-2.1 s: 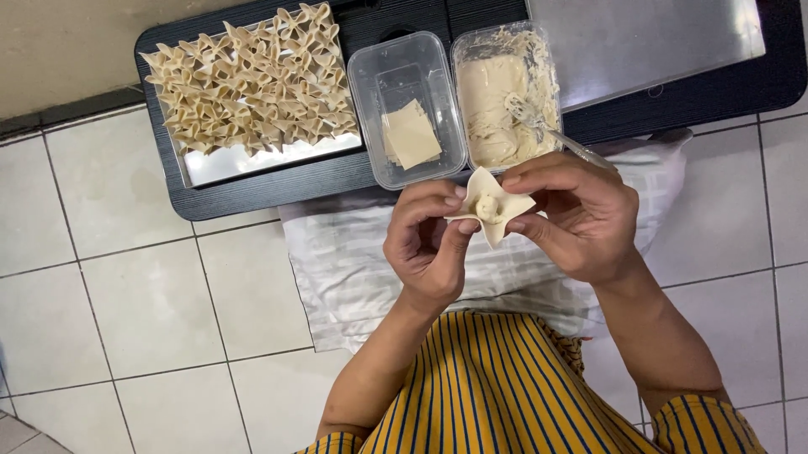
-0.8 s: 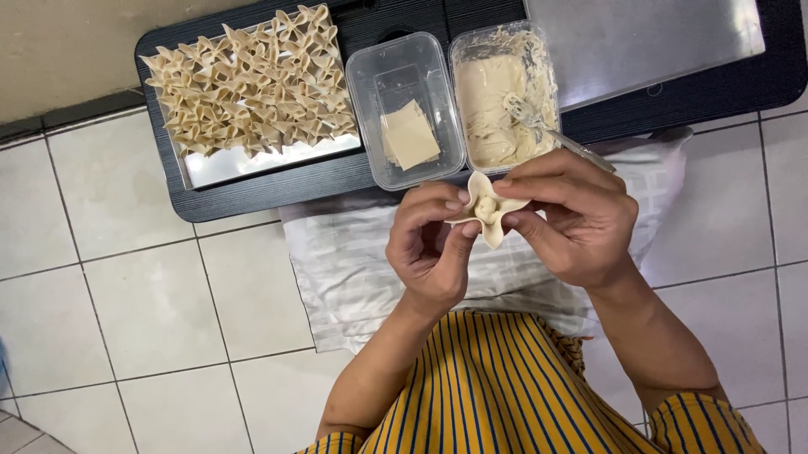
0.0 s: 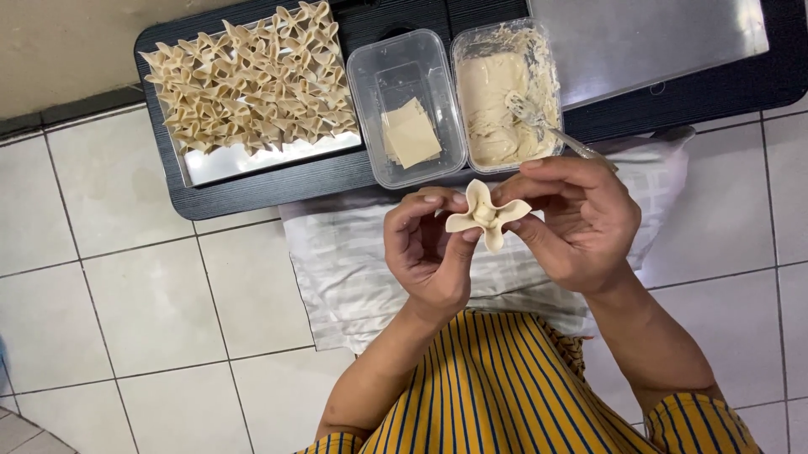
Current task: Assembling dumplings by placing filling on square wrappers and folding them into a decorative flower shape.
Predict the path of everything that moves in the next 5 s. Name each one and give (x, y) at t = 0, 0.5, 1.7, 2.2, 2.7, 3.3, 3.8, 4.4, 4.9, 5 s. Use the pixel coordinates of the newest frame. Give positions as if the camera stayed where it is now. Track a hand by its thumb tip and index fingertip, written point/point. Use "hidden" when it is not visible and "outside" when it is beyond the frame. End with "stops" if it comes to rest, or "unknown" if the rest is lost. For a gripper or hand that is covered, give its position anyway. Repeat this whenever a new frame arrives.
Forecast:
flower-shaped dumpling: (486, 216) (485, 218) (492, 236) (492, 238) (491, 237) (485, 232) (485, 231) (486, 240) (451, 219) (442, 216)
left hand: (477, 223)/(439, 203) (480, 225)/(443, 205) (483, 235)/(454, 222) (484, 233)/(453, 222) (484, 232)/(460, 223) (475, 228)/(450, 220) (477, 230)/(451, 219) (478, 234)/(453, 228) (436, 228)/(421, 206) (420, 224)/(411, 201)
right hand: (511, 214)/(534, 164) (504, 217)/(526, 177) (505, 229)/(535, 200) (504, 234)/(538, 202) (500, 233)/(543, 202) (501, 237)/(536, 204) (503, 231)/(533, 205) (499, 238)/(532, 212) (506, 213)/(476, 168) (465, 196)/(442, 172)

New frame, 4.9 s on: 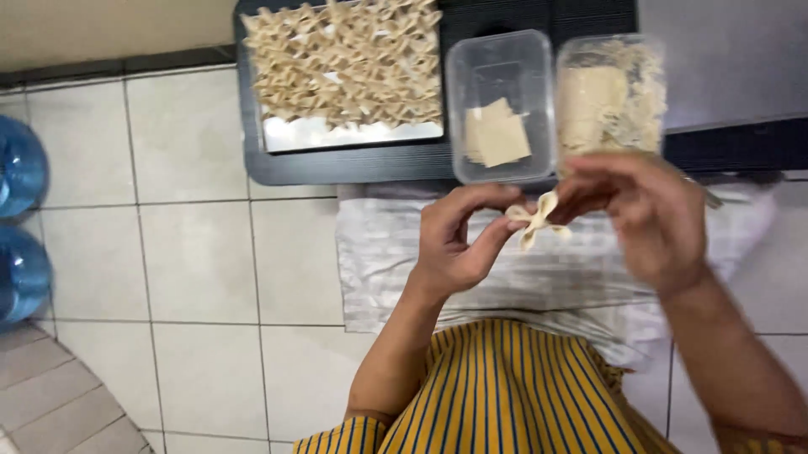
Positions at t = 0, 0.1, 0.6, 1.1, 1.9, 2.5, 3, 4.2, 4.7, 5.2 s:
flower-shaped dumpling: (537, 219) (525, 215) (340, 145) (295, 129) (314, 129) hidden hidden hidden hidden hidden
left hand: (520, 225)/(513, 200) (505, 219)/(503, 194) (303, 168)/(304, 151) (286, 150)/(280, 129) (282, 151)/(273, 133) (474, 184)/(474, 149) (486, 179)/(492, 144) (487, 169)/(493, 146) (483, 173)/(492, 136) (484, 170)/(488, 140)
right hand: (601, 222)/(573, 173) (552, 199)/(532, 172) (351, 139)/(354, 138) (300, 115)/(303, 115) (335, 97)/(336, 92) (516, 173)/(492, 134) (524, 164)/(505, 134) (511, 167)/(513, 151) (510, 159)/(511, 144) (509, 154)/(505, 138)

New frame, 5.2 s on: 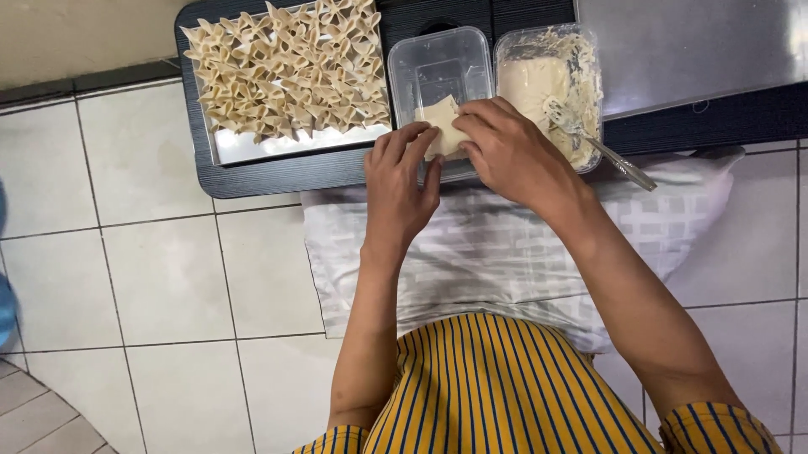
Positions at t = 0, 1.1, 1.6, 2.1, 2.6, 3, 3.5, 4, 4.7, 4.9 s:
square dumpling wrapper: (444, 131) (444, 132) (444, 130) (477, 121) stops
metal fork: (597, 145) (597, 145) (597, 145) (599, 152) (622, 120) (621, 118) (617, 122) (615, 120) (611, 124) (611, 128)
left hand: (439, 160)/(439, 130) (440, 155)/(429, 123) (448, 136)/(460, 139) (480, 126)/(482, 142) (481, 130)/(482, 140) (482, 130)/(483, 138) (480, 129)/(481, 136) (480, 129)/(482, 138) (476, 122)/(483, 136) (475, 121)/(482, 134)
right hand: (462, 142)/(456, 127) (465, 141)/(462, 132) (585, 191)/(593, 161) (607, 170)/(617, 143) (637, 126)/(625, 116) (642, 107)/(611, 117) (642, 118)/(623, 117) (651, 108)/(628, 112) (660, 114)/(633, 118) (663, 118)/(636, 123)

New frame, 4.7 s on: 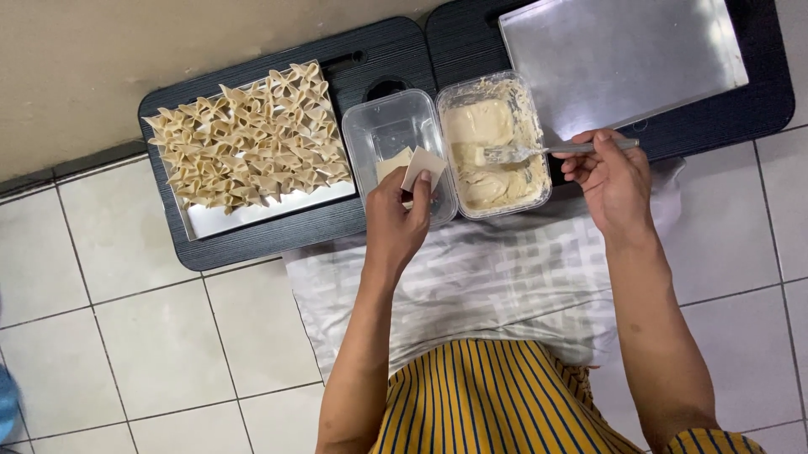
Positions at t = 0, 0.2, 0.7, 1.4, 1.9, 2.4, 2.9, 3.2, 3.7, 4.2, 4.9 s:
square dumpling wrapper: (424, 170) (425, 168) (424, 169) (433, 170) (439, 174) (433, 180) (439, 181) (439, 179) (443, 177) (443, 177) (457, 178)
metal fork: (559, 149) (561, 152) (565, 154) (599, 132) (557, 163) (552, 162) (555, 157) (555, 155) (570, 146) (605, 124) (575, 147)
left hand: (422, 172)/(434, 182) (422, 172)/(433, 180) (419, 171)/(433, 185) (430, 171)/(445, 174) (433, 181)/(439, 192) (428, 187)/(435, 196) (433, 186)/(439, 199) (434, 183)/(442, 197) (437, 178)/(447, 184) (436, 177)/(452, 182) (435, 178)/(463, 196)
right hand: (603, 134)/(579, 140) (607, 137)/(584, 144) (612, 139)/(590, 146) (665, 113)/(644, 121) (581, 161)/(568, 160) (569, 162)/(560, 157) (584, 148)/(578, 142) (589, 149)/(584, 141) (608, 140)/(601, 131) (659, 111)/(651, 104) (631, 129)/(618, 122)

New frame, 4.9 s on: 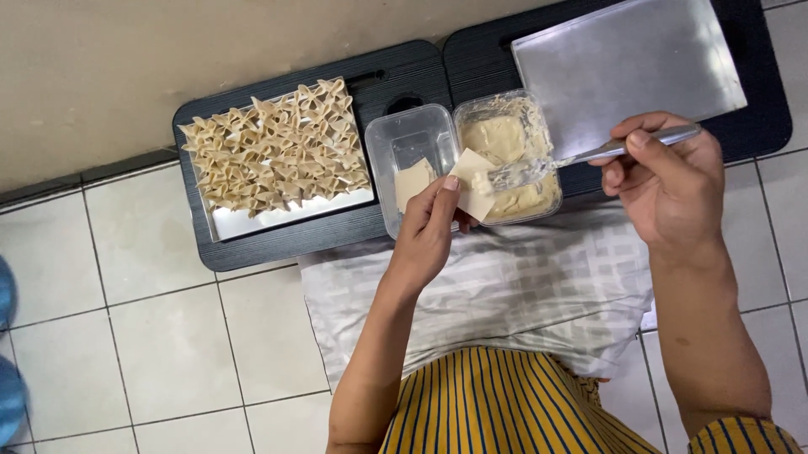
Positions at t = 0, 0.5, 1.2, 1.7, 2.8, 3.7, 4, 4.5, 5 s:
square dumpling wrapper: (473, 183) (457, 179) (447, 183) (434, 187) (441, 195) (448, 194) (451, 193) (452, 195) (445, 190)
metal fork: (585, 156) (575, 173) (563, 206) (570, 210) (563, 221) (567, 217) (563, 216) (560, 217) (558, 221)
left hand: (453, 182)/(478, 200) (446, 188)/(464, 203) (433, 198)/(455, 219) (416, 202)/(448, 204) (423, 208)/(455, 207) (426, 211)/(443, 224) (441, 209)/(462, 211) (432, 208)/(456, 214) (427, 208)/(451, 201)
right hand: (637, 139)/(625, 132) (631, 185)/(613, 167) (611, 224)/(598, 206) (593, 229)/(588, 212) (597, 243)/(586, 235) (596, 235)/(586, 221) (592, 239)/(578, 215) (606, 242)/(582, 226) (593, 243)/(577, 220)

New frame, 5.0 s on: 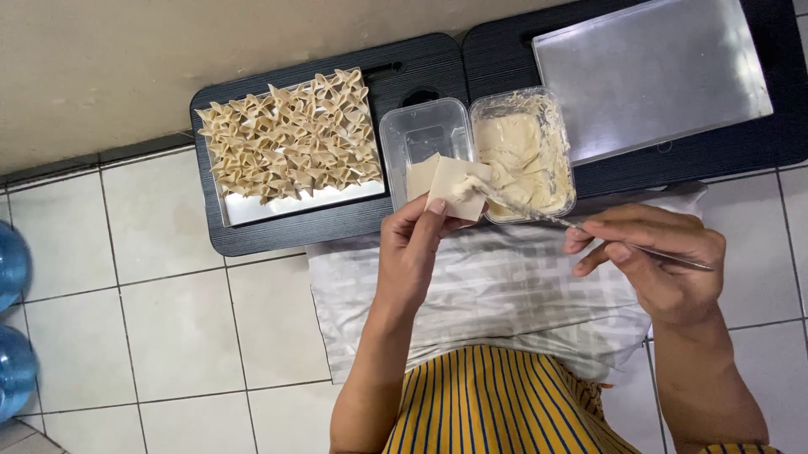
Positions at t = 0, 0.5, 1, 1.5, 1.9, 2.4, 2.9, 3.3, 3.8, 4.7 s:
metal fork: (574, 226) (579, 218) (562, 222) (566, 220) (578, 220) (581, 222) (568, 228) (576, 239) (582, 229) (578, 242)
left hand: (439, 205)/(463, 199) (435, 198)/(464, 198) (443, 203)/(470, 203) (432, 201)/(460, 191) (443, 207)/(462, 223) (438, 201)/(464, 207) (440, 202)/(466, 195) (439, 204)/(460, 212) (431, 202)/(458, 211) (439, 205)/(459, 220)
right hand: (609, 249)/(594, 225) (609, 239)/(594, 221) (583, 254)/(574, 231) (606, 245)/(583, 223) (616, 241)/(607, 223) (605, 247)/(596, 227) (601, 268)/(583, 239) (605, 263)/(595, 235) (612, 253)/(604, 238) (598, 281)/(595, 263)

